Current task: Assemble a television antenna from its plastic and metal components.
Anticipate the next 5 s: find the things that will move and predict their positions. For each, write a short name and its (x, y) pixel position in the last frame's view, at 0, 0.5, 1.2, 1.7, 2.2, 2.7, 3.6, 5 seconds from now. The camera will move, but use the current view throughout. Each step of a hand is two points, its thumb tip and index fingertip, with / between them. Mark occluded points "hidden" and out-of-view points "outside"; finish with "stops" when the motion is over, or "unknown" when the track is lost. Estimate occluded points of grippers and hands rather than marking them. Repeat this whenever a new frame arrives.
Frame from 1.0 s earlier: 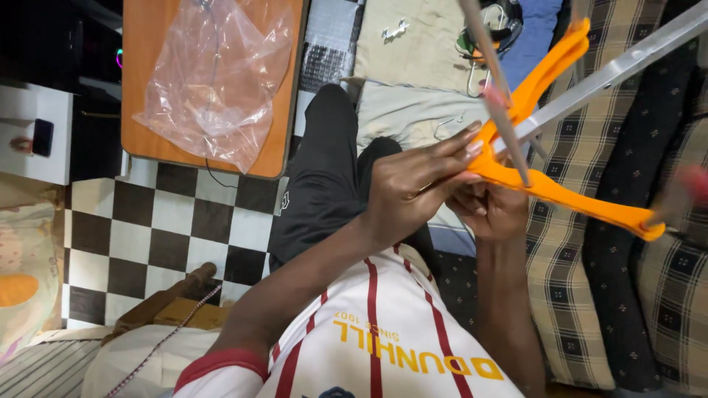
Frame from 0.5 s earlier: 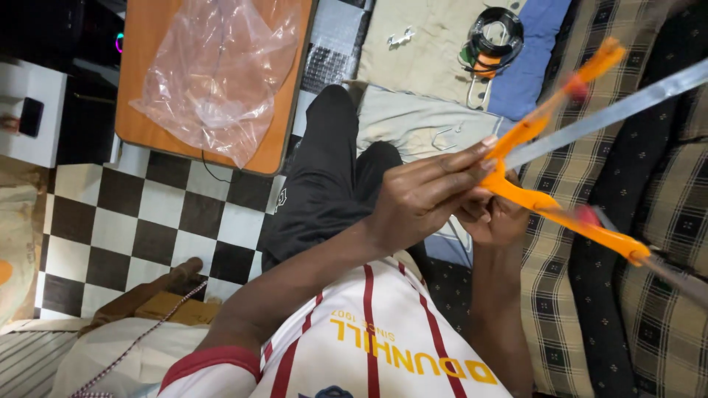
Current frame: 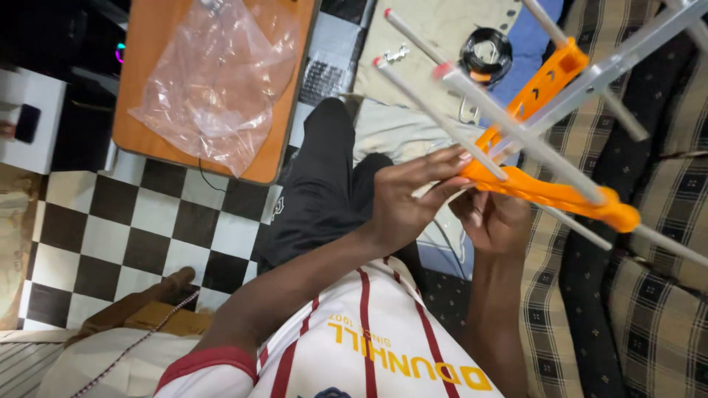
left hand: (465, 185)/(464, 161) (449, 154)/(453, 139) (469, 165)/(464, 132) (439, 142)/(453, 118) (439, 132)/(450, 115) (441, 130)/(442, 102) (426, 118)/(436, 106) (431, 115)/(438, 105)
right hand: (503, 185)/(484, 183) (504, 153)/(484, 115) (485, 148)/(492, 118) (545, 129)/(557, 114) (503, 143)/(541, 120) (490, 156)/(513, 137) (452, 144)/(459, 123) (479, 132)/(485, 114)

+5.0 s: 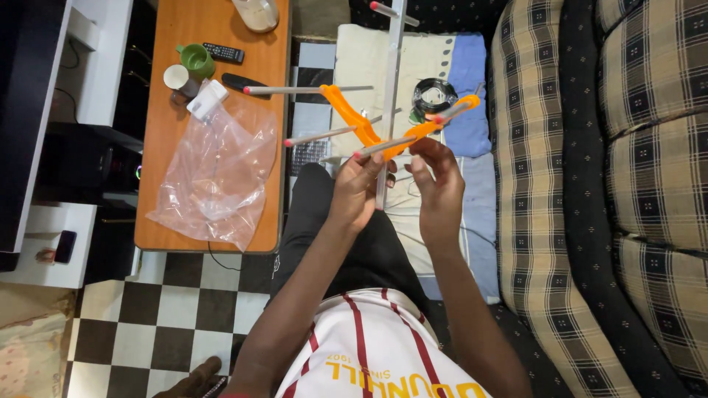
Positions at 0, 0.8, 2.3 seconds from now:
left hand: (378, 156)/(385, 147) (367, 144)/(379, 140) (366, 139)/(386, 143)
right hand: (416, 160)/(419, 145) (397, 161)/(404, 141) (392, 169)/(401, 147)

